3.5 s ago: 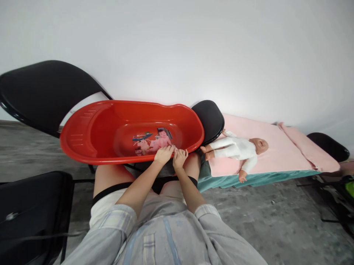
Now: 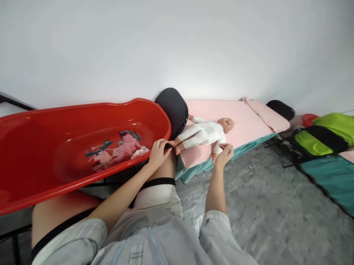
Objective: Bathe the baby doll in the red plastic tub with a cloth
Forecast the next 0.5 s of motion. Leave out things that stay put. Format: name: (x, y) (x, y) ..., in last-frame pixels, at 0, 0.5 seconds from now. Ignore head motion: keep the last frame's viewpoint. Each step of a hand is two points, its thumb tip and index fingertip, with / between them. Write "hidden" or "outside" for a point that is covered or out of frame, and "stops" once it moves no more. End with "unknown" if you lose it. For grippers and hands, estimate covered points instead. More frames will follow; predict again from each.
left hand: (169, 148)/(169, 142) (188, 148)/(181, 133)
right hand: (229, 142)/(221, 144) (235, 135)/(219, 133)

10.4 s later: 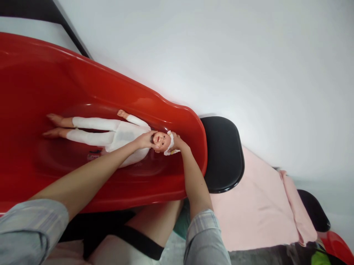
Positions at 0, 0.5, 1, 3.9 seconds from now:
small white washcloth: hidden (172, 145) (173, 154) (141, 166)
left hand: (159, 148)/(159, 134) (159, 147)/(158, 134) (160, 148)/(160, 135) (152, 159)/(148, 161)

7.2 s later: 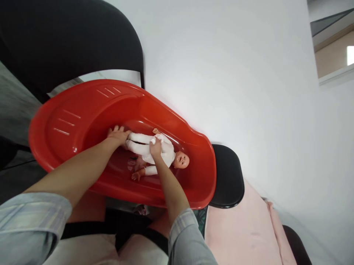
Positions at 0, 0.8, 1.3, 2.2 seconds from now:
small white washcloth: (156, 140) (170, 147) (163, 155) (139, 154)
right hand: (151, 142)/(154, 138) (170, 153)/(169, 143) (155, 163)/(162, 151) (137, 144)/(135, 140)

